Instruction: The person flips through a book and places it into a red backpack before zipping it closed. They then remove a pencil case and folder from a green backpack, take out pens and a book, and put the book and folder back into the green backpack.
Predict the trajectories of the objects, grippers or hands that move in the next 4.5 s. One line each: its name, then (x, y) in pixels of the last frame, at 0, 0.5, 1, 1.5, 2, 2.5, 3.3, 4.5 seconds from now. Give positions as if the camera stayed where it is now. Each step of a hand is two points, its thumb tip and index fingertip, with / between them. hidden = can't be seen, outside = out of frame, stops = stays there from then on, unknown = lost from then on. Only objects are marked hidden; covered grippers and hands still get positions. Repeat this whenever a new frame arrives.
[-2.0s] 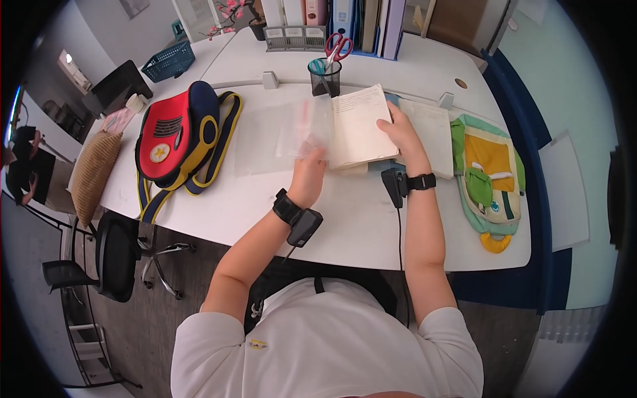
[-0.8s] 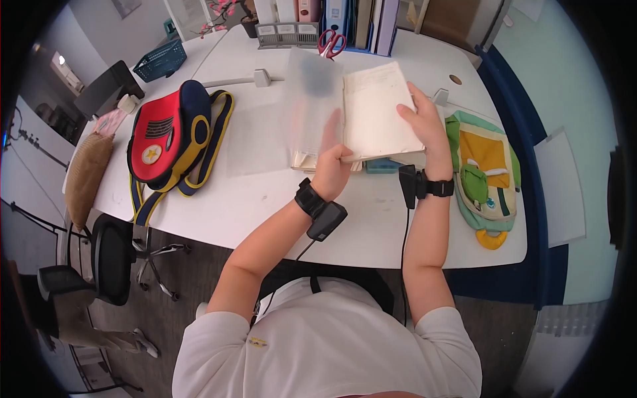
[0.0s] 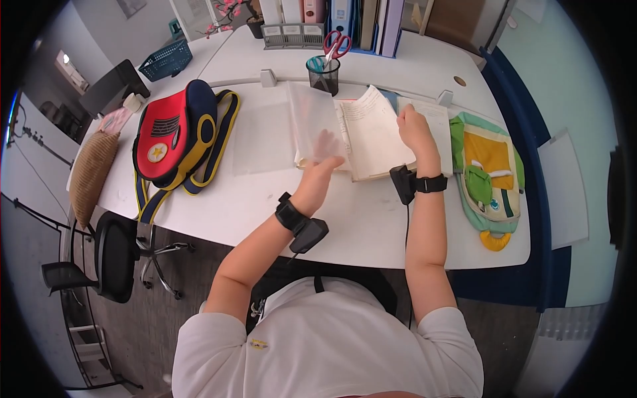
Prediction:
worn cream-colored book: (375, 134) (359, 137) (363, 136) stops
translucent plastic book cover: (315, 121) (291, 135) stops
left hand: (337, 159)/(328, 133) (286, 167)/(280, 137) (317, 140)/(313, 126) (324, 162)/(315, 127) (317, 147)/(308, 130) (312, 142)/(312, 136) (324, 176)/(327, 170) (324, 173)/(323, 170)
right hand: (401, 119)/(403, 115) (341, 134)/(334, 117) (335, 152)/(337, 132) (329, 148)/(331, 121) (330, 150)/(335, 139) (329, 152)/(329, 133) (326, 164)/(322, 155) (332, 192)/(317, 146)

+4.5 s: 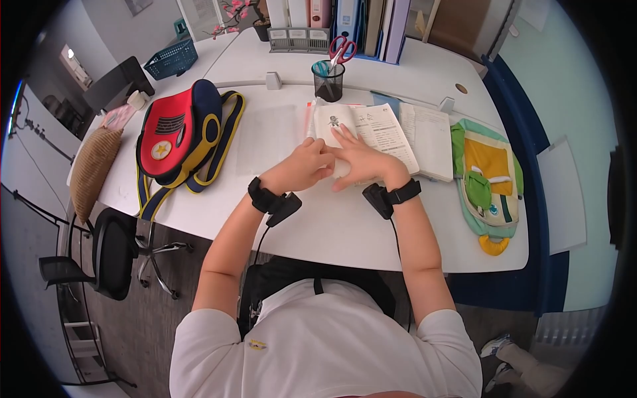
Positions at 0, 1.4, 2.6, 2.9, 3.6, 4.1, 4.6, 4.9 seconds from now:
translucent plastic book cover: (300, 137) (296, 141) (310, 133) (316, 127) (319, 128) (315, 131) (321, 128) (322, 127)
left hand: (327, 175)/(327, 172) (301, 150)/(291, 128) (291, 117)/(329, 117) (296, 114)/(333, 115) (298, 117)/(339, 116) (290, 122)/(325, 117) (299, 119)/(330, 113) (322, 121)/(342, 115)
right hand: (335, 193)/(321, 148) (339, 148)/(331, 132) (343, 124)/(332, 124) (346, 118)/(342, 117) (354, 113)/(324, 122) (349, 132)/(325, 150) (367, 112)/(338, 118) (347, 117)/(330, 120)

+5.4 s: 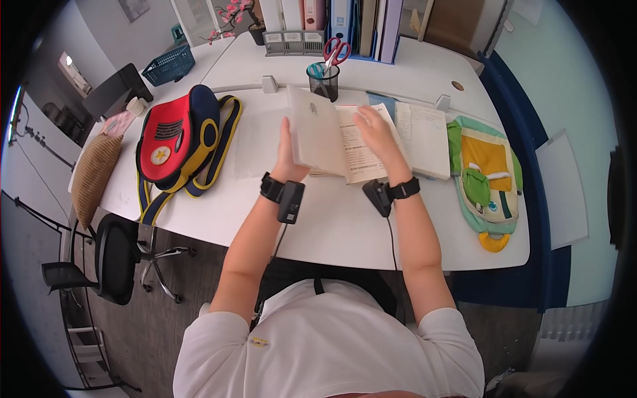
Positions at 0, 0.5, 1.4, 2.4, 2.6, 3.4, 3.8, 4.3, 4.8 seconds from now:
worn cream-colored book: (352, 138) (353, 142) (323, 128) (322, 143) (326, 141) (337, 139) (330, 139) stops
translucent plastic book cover: (315, 130) (309, 135) (326, 109) hidden hidden hidden hidden hidden hidden
left hand: (295, 120)/(317, 117) (340, 163)/(346, 144) (317, 120)/(324, 119) (313, 158)/(297, 135) (330, 155)/(315, 135) (373, 137)/(375, 125) (353, 152)/(346, 144) (361, 152)/(358, 126) (365, 153)/(363, 128)
right hand: (354, 116)/(359, 108) (385, 137)/(403, 140) (318, 134)/(331, 110) (388, 144)/(391, 128) (365, 149)/(381, 125) (376, 129)/(376, 125) (384, 134)/(386, 127) (383, 136)/(371, 118) (372, 141)/(370, 129)

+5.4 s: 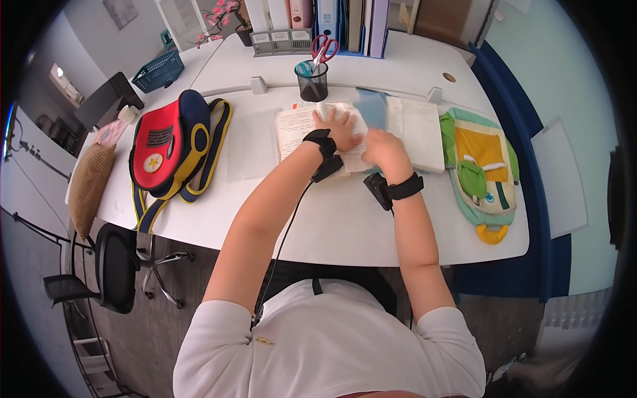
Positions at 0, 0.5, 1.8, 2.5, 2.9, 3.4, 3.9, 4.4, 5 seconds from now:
worn cream-colored book: (320, 136) (320, 136) (327, 133) (332, 132) (334, 136) (335, 138) (332, 140) (343, 126) (381, 130)
right hand: (371, 153)/(371, 139) (374, 149)/(372, 149) (368, 154)/(368, 153) (372, 152)/(372, 152) (372, 150)/(371, 150) (375, 134)/(377, 132) (386, 128)/(391, 122) (372, 103)/(359, 100) (398, 125)/(396, 110)

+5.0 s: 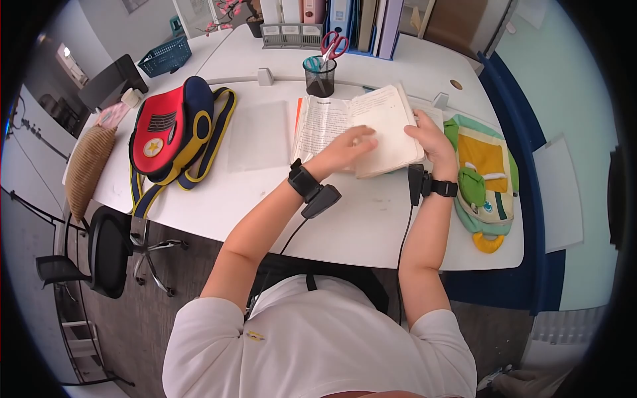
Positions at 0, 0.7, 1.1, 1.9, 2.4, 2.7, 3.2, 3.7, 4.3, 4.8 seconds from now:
worn cream-colored book: (386, 130) (362, 111) (422, 114) (428, 132) stops
translucent plastic book cover: (386, 130) (362, 111) (422, 114) (428, 132) stops
translucent plastic book cover: (259, 136) (259, 136) (259, 136) (260, 133) (280, 108) (275, 93) (312, 135) (310, 142) (334, 135) (326, 104)
coverless book with printed text: (321, 126) (321, 126) (321, 126) (321, 126) (328, 132) (325, 129) (321, 129) (310, 135) (330, 126) (331, 105)
left hand: (375, 141)/(371, 128) (336, 108)/(340, 100) (283, 129)/(276, 113) (244, 140)/(232, 126) (252, 123)/(265, 113) (249, 121)/(261, 113) (285, 139)/(288, 136) (284, 145)/(286, 143) (310, 136)/(310, 132) (302, 111)/(308, 106)
right hand: (404, 126)/(402, 111) (391, 117)/(393, 90) (443, 120)/(449, 104) (339, 143)/(358, 145) (338, 146)/(360, 137) (342, 141)/(359, 131) (333, 132)/(341, 124) (332, 142)/(336, 130) (342, 133)/(340, 120) (359, 110)/(354, 101)

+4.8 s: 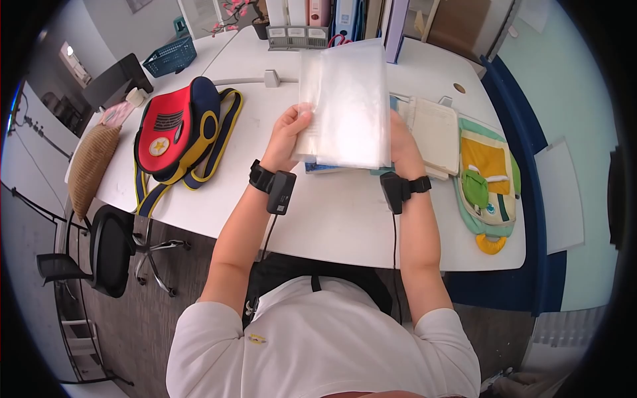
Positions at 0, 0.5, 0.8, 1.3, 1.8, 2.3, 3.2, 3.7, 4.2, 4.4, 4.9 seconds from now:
translucent plastic book cover: (344, 105) (344, 143) (341, 149) (340, 150) (284, 123) (281, 123) (329, 90) (315, 135) (309, 149) (304, 148) (303, 145)
coverless book with printed text: (341, 107) (412, 107) (423, 108) (414, 106) (369, 118) (341, 128) (402, 105) (369, 138) (363, 142) stops
left hand: (311, 112)/(317, 108) (339, 167)/(336, 130) (341, 190)/(341, 162) (334, 170)/(333, 161) (294, 148)/(292, 135) (287, 148)/(301, 135) (342, 127)/(356, 106) (331, 162)/(341, 154) (278, 163)/(271, 141) (306, 157)/(308, 136) (315, 158)/(307, 143)
right hand: (367, 112)/(361, 104) (430, 109)/(437, 93) (442, 109)/(451, 95) (439, 107)/(441, 92) (389, 113)/(388, 100) (358, 121)/(363, 101) (430, 110)/(437, 82) (392, 128)/(394, 112) (385, 133)/(394, 128) (377, 141)/(391, 136) (360, 126)/(359, 119)

